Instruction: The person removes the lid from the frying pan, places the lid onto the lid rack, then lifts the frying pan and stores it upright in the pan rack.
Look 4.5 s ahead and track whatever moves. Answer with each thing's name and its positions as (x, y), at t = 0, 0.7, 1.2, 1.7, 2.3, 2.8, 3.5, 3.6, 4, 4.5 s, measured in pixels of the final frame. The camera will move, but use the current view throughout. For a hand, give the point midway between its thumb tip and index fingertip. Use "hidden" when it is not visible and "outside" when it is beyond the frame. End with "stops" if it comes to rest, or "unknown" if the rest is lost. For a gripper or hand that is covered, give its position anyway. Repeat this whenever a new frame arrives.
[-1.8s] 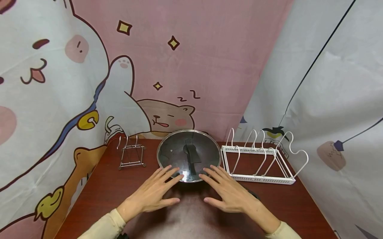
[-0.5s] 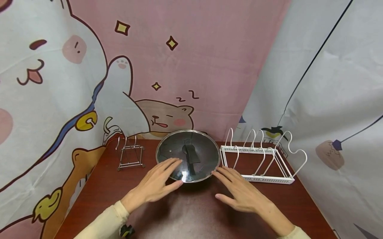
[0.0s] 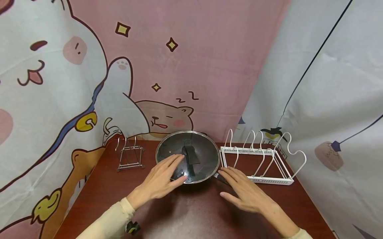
left hand: (189, 167) (191, 162) (192, 158) (192, 154) (193, 151) (194, 148) (194, 145) (194, 145) (194, 146) (197, 147)
right hand: (224, 183) (230, 179) (231, 181) (229, 185) stops

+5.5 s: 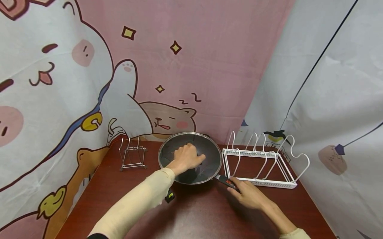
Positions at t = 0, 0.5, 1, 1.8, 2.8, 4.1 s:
left hand: (202, 156) (204, 159) (202, 158) (199, 158) (194, 155) (190, 151)

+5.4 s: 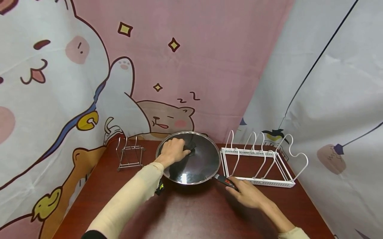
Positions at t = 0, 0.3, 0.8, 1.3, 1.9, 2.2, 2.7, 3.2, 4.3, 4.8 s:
glass lid with black handle: (189, 157) (188, 157) (189, 157) (189, 156) (190, 156) (191, 155) (191, 154) (188, 153) (181, 151) (178, 150)
left hand: (190, 152) (190, 152) (190, 152) (190, 152) (190, 150) (191, 148) (190, 146) (186, 145) (176, 144) (172, 143)

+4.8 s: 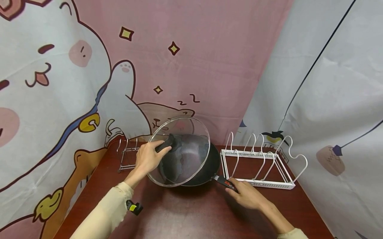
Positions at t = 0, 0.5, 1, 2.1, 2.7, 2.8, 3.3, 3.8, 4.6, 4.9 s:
glass lid with black handle: (178, 151) (174, 150) (172, 148) (165, 144) (161, 142) (161, 142) (159, 140) (157, 138) (151, 134) (147, 131)
left hand: (172, 145) (167, 143) (165, 143) (156, 141) (154, 141) (154, 141) (151, 139) (149, 138) (144, 135) (140, 133)

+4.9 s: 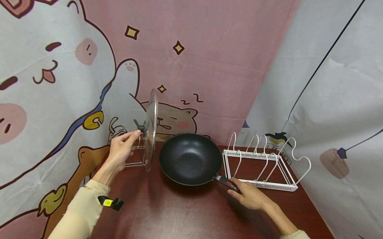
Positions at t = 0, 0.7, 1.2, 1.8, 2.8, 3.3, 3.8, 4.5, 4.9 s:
glass lid with black handle: (151, 130) (145, 127) (139, 126) (134, 126) (128, 126) (126, 126) (125, 126) (122, 127) (122, 128)
left hand: (144, 132) (138, 130) (132, 129) (128, 130) (122, 130) (120, 130) (119, 130) (117, 131) (116, 132)
right hand: (233, 189) (231, 188) (231, 186) (231, 184) (223, 182) (210, 176) (196, 171) (181, 161) (172, 158)

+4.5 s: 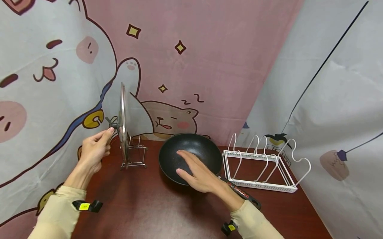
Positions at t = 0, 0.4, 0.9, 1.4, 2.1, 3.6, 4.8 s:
right hand: (181, 161) (173, 158) (164, 155) unknown

